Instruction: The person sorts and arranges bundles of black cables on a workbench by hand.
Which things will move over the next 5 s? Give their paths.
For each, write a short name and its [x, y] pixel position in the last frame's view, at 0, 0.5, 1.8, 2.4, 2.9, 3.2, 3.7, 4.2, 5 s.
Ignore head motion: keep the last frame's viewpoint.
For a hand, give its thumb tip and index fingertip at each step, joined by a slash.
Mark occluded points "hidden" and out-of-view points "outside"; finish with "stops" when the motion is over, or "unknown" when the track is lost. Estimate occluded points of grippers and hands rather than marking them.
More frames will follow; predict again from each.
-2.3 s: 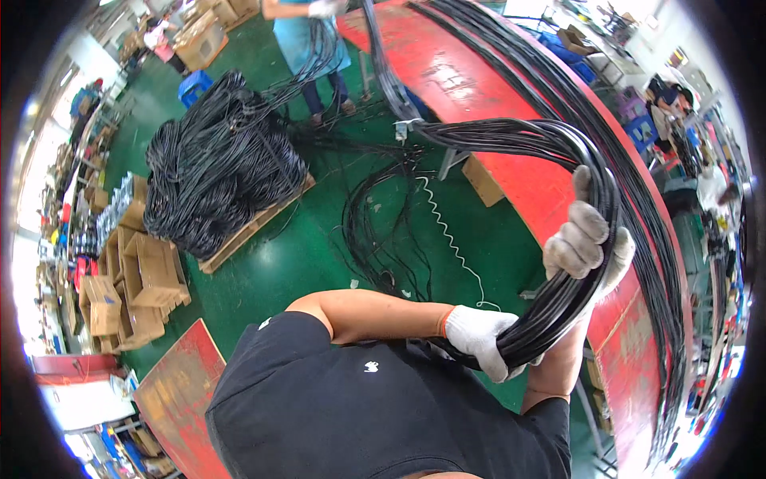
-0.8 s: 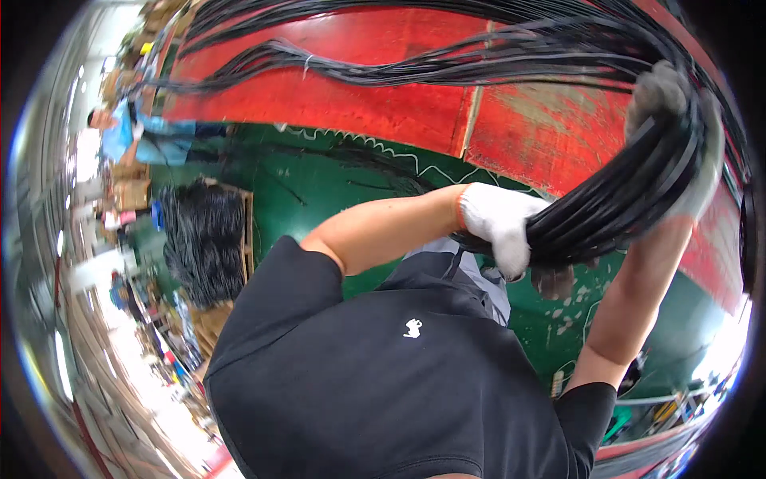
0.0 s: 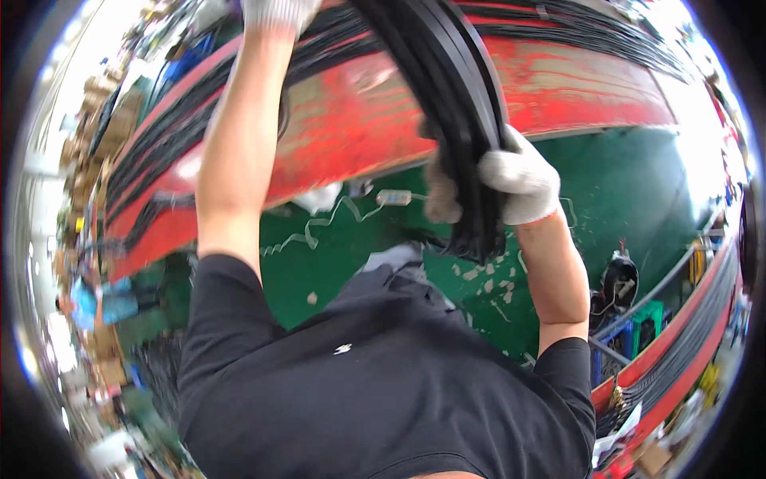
long bundle of black cables: [425, 48] [559, 22] [628, 70] [656, 78] [705, 111] [703, 112] [706, 111] [714, 115] [719, 111]
left hand: outside [614, 154]/[617, 147] [613, 52]/[615, 57] [660, 74]/[659, 76] [691, 88]/[692, 92] [687, 90]/[687, 92] [697, 101]/[699, 105] [707, 105]/[709, 109] [716, 111]/[717, 112]
right hand: [493, 155]/[421, 128] [588, 20]/[558, 41] [674, 161]/[671, 175] [699, 152]/[694, 161] [720, 146]/[715, 151] [722, 146]/[714, 147] [716, 135]/[712, 136] [719, 126]/[715, 125] [722, 119]/[720, 121]

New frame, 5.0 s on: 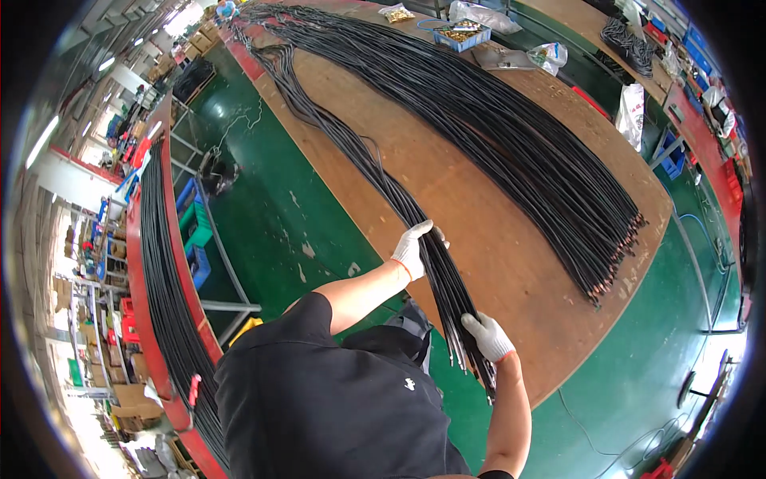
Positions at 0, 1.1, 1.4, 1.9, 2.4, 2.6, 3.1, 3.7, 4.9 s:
long bundle of black cables: [383, 182] [397, 234] [418, 235] [426, 225] [456, 203] [431, 229] [486, 160] [492, 198] [512, 215]
left hand: [429, 223]/[432, 231] [461, 297]/[465, 294] [484, 298]/[492, 295] [494, 294]/[483, 290] [487, 295]/[488, 286] [508, 289]/[506, 280] [545, 216]/[510, 211] [556, 266]/[527, 272] [566, 268]/[546, 274]
right hand: [466, 317]/[463, 320] [398, 228]/[402, 240] [438, 253]/[437, 259] [407, 189]/[412, 196] [426, 235]/[428, 241] [473, 257]/[470, 260] [475, 151]/[468, 173] [516, 225]/[515, 244] [531, 247]/[527, 240]

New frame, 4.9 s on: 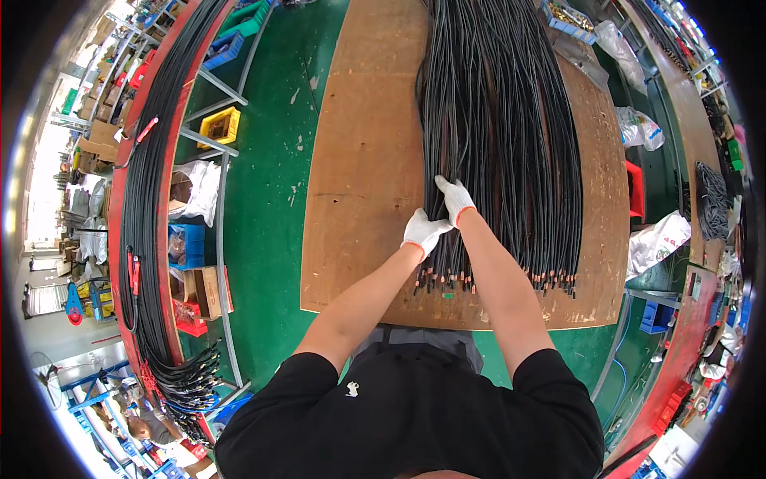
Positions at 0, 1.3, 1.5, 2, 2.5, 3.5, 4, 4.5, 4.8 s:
long bundle of black cables: [440, 138] [426, 196] [426, 192] [426, 188] [431, 175] [428, 195] [428, 200] [431, 192] [432, 182]
left hand: [448, 222]/[431, 214] [440, 238]/[428, 239] [438, 240]/[427, 242] [438, 257]/[426, 258] [413, 136]/[406, 139] [419, 204]/[418, 213] [422, 225]/[404, 234] [449, 231]/[439, 237] [448, 240]/[439, 246]
right hand: [436, 177]/[445, 178] [439, 227]/[440, 222] [438, 229]/[439, 226] [433, 235]/[443, 228] [436, 237]/[446, 230] [442, 239]/[443, 239] [436, 245]/[446, 247] [438, 247]/[441, 243] [437, 258]/[440, 253]

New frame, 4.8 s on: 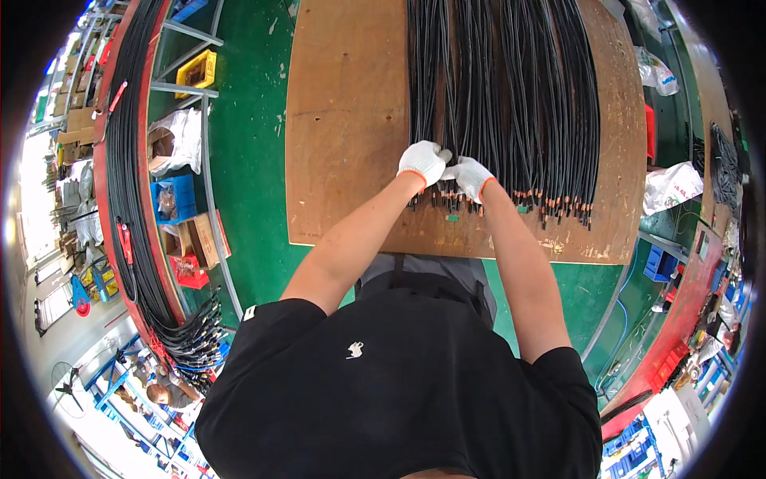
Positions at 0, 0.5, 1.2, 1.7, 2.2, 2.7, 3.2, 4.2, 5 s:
long bundle of black cables: [424, 90] [421, 106] [419, 110] [427, 96] [428, 24] [423, 14] [427, 30] outside outside
left hand: [446, 155]/[436, 163] [444, 165]/[433, 173] [421, 143]/[396, 138] [411, 155]/[398, 159] [417, 157]/[404, 155] [412, 155]/[398, 156] [430, 166]/[421, 170] [206, 265]/[210, 268] [228, 102]/[232, 104]
right hand: [435, 176]/[438, 170] [432, 187]/[434, 182] [440, 161]/[446, 170] [424, 162]/[436, 153] [421, 158]/[434, 152] [422, 153]/[438, 146] [437, 160]/[450, 156] [327, 171]/[355, 151] [322, 170]/[337, 157]

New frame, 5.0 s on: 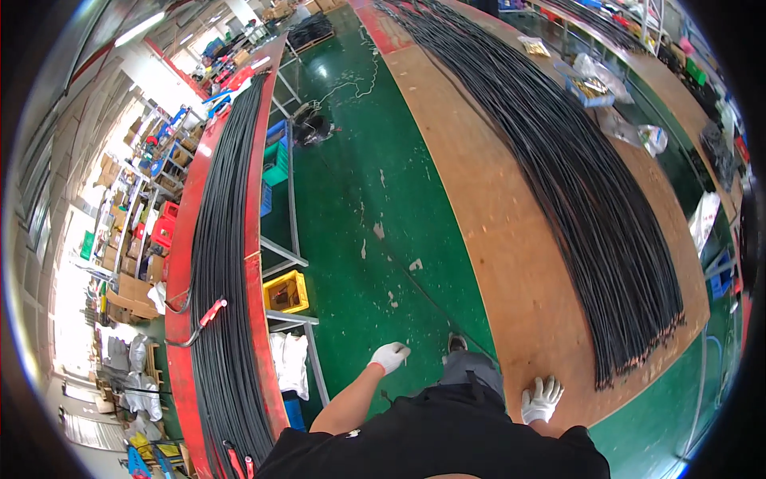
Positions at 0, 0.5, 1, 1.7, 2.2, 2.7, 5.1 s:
left hand: [407, 351]/[402, 349] [363, 313]/[360, 319] [328, 177]/[328, 186] [332, 112]/[332, 120] [320, 106]/[320, 109] [312, 73]/[312, 77] [296, 37]/[295, 39]
right hand: [525, 391]/[536, 377] [473, 213]/[482, 202] [456, 195]/[480, 197] [397, 52]/[400, 54] [395, 64]/[399, 69] [370, 33]/[374, 36] [326, 29]/[326, 30]

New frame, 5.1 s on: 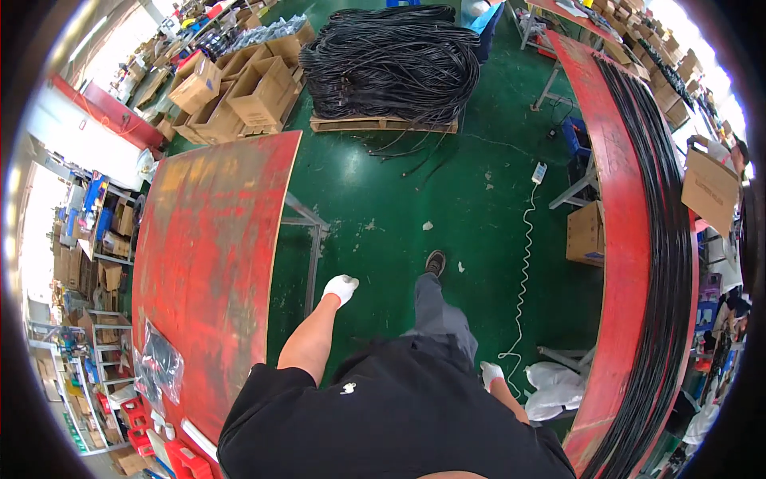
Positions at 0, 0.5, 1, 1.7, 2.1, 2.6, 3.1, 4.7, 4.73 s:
long bundle of black cables: hidden hidden outside outside outside outside outside [706, 206] [709, 209]
left hand: [357, 283]/[351, 291] [394, 191]/[387, 200] [429, 129]/[424, 137] [465, 106]/[456, 114] [495, 36]/[464, 17] [505, 28]/[498, 25] outside [708, 258]/[709, 261] [712, 266]/[712, 268]
right hand: [480, 364]/[479, 368] [516, 156]/[513, 160] [523, 113]/[520, 118] [457, 11]/[460, 7] [494, 41]/[487, 37] [486, 28]/[475, 29] [546, 40]/[537, 50] [700, 276]/[686, 244] [699, 285]/[686, 252]

